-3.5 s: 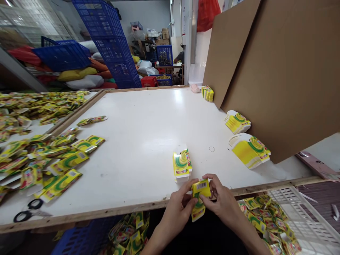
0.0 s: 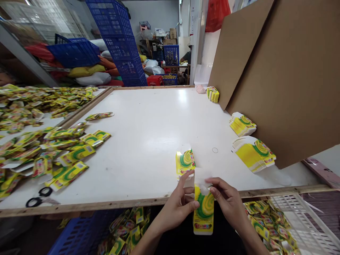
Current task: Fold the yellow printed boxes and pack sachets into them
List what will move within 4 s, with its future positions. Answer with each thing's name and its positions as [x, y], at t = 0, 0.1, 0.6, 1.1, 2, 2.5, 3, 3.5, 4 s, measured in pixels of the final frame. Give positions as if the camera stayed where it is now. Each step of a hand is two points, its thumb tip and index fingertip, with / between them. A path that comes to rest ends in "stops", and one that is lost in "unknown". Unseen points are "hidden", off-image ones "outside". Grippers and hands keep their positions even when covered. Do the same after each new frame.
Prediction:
yellow printed box: [203, 205] [203, 207] [202, 202] [221, 211] hidden hidden hidden hidden hidden
yellow printed box: [185, 161] [185, 161] [185, 161] [185, 161] [204, 187] [199, 195] [204, 199] [206, 214] [205, 204]
left hand: [202, 205]/[198, 176] [202, 205]/[201, 180] [201, 200]/[203, 180] [208, 198]/[207, 181] [196, 188]/[196, 170] [197, 191]/[204, 181] [200, 195]/[195, 174] [205, 211]/[201, 183] [203, 200]/[204, 181]
right hand: [211, 187]/[205, 185] [213, 186]/[207, 179] [203, 192]/[204, 182] [220, 192]/[214, 188] [211, 188]/[210, 181] [205, 196]/[201, 187] [211, 194]/[210, 178] [215, 194]/[210, 181] [208, 196]/[205, 185]

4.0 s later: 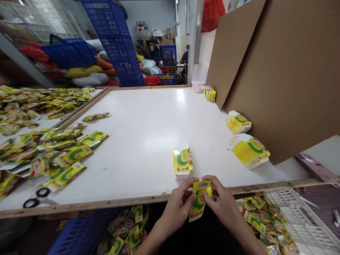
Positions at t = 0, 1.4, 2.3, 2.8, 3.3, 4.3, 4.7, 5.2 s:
yellow printed box: [183, 159] [182, 157] [194, 193] [194, 190] [198, 190] [199, 198] [202, 200] hidden
left hand: [198, 196]/[200, 178] [180, 169]/[185, 169] [192, 197]/[201, 180] [193, 188]/[198, 175] [194, 188]/[188, 166] [200, 197]/[200, 175] [202, 199]/[203, 182] [183, 172]/[188, 169]
right hand: [203, 192]/[201, 181] [205, 179]/[203, 188] [204, 189]/[201, 186] [202, 190]/[201, 176] [206, 186]/[206, 170] [201, 191]/[201, 178] [208, 184]/[205, 182] [220, 189]/[219, 191]

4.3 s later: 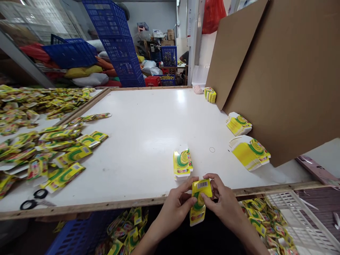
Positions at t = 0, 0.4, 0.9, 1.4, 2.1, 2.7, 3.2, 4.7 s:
yellow printed box: [183, 161] [183, 161] [183, 160] [199, 189] [201, 190] [201, 193] [203, 210] hidden
left hand: [200, 200]/[201, 177] [203, 202]/[203, 184] [184, 174]/[188, 170] [191, 189]/[194, 169] [200, 187]/[203, 178] [197, 193]/[190, 170] [201, 207]/[196, 177] [183, 171]/[186, 171]
right hand: [202, 193]/[202, 181] [209, 187]/[206, 185] [221, 191]/[220, 194] [208, 188]/[209, 185] [205, 190]/[206, 194] [208, 192]/[208, 174] [210, 188]/[204, 184] [223, 190]/[223, 194]

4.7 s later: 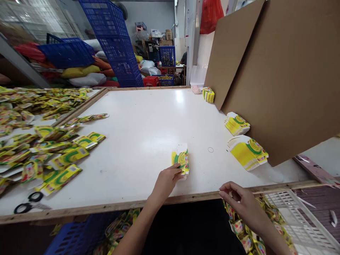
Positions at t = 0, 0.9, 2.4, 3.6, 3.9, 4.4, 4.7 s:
yellow printed box: [181, 161] [196, 195] [199, 202] hidden hidden hidden hidden
yellow printed box: hidden [179, 162] [179, 162] [200, 176] [196, 188] [196, 194] [198, 194]
left hand: [181, 173]/[184, 172] [196, 195]/[202, 183] [199, 199]/[201, 181] [197, 203]/[210, 198] [189, 187]/[193, 170] [195, 191]/[200, 183] [196, 191]/[188, 170]
right hand: [221, 192]/[221, 195] [202, 195]/[200, 189] [203, 194]/[201, 183] [209, 180]/[208, 174] [206, 188]/[205, 185] [201, 193]/[198, 192] [205, 190]/[206, 177]

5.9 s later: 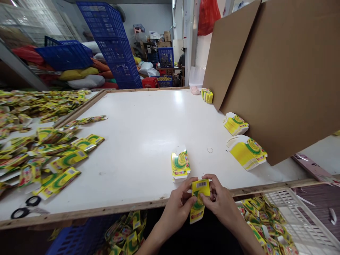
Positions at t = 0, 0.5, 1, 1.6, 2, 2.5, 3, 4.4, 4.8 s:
yellow printed box: [180, 162] [180, 162] [180, 162] [194, 191] [193, 195] [199, 198] [203, 211] [209, 206] hidden
left hand: [199, 198]/[199, 176] [200, 200]/[199, 181] [179, 177]/[183, 169] [188, 189]/[191, 171] [192, 194]/[200, 183] [196, 196]/[192, 173] [203, 207]/[202, 184] [207, 203]/[207, 186] [179, 174]/[184, 171]
right hand: [202, 194]/[201, 181] [206, 188]/[199, 178] [220, 197]/[218, 198] [207, 190]/[206, 184] [201, 196]/[199, 190] [205, 193]/[206, 175] [213, 189]/[207, 178] [214, 189]/[212, 189] [221, 200]/[222, 202]

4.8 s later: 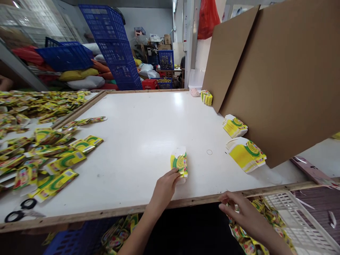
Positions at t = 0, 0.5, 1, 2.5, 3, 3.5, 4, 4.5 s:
yellow printed box: [180, 164] [209, 186] [198, 201] [200, 202] [207, 209] hidden hidden hidden
yellow printed box: hidden [178, 165] [178, 165] [178, 165] [178, 165] [179, 164] [201, 183] [191, 196]
left hand: [178, 177]/[183, 173] [196, 198]/[194, 179] [198, 204]/[204, 187] [197, 202]/[202, 182] [207, 207]/[206, 187] [177, 180]/[183, 175] [191, 195]/[189, 176] [191, 196]/[199, 186]
right hand: [220, 203]/[221, 205] [217, 190]/[214, 185] [205, 199]/[202, 193] [202, 192]/[202, 183] [212, 189]/[210, 188] [211, 191]/[210, 195] [208, 187]/[207, 181] [199, 196]/[196, 192]

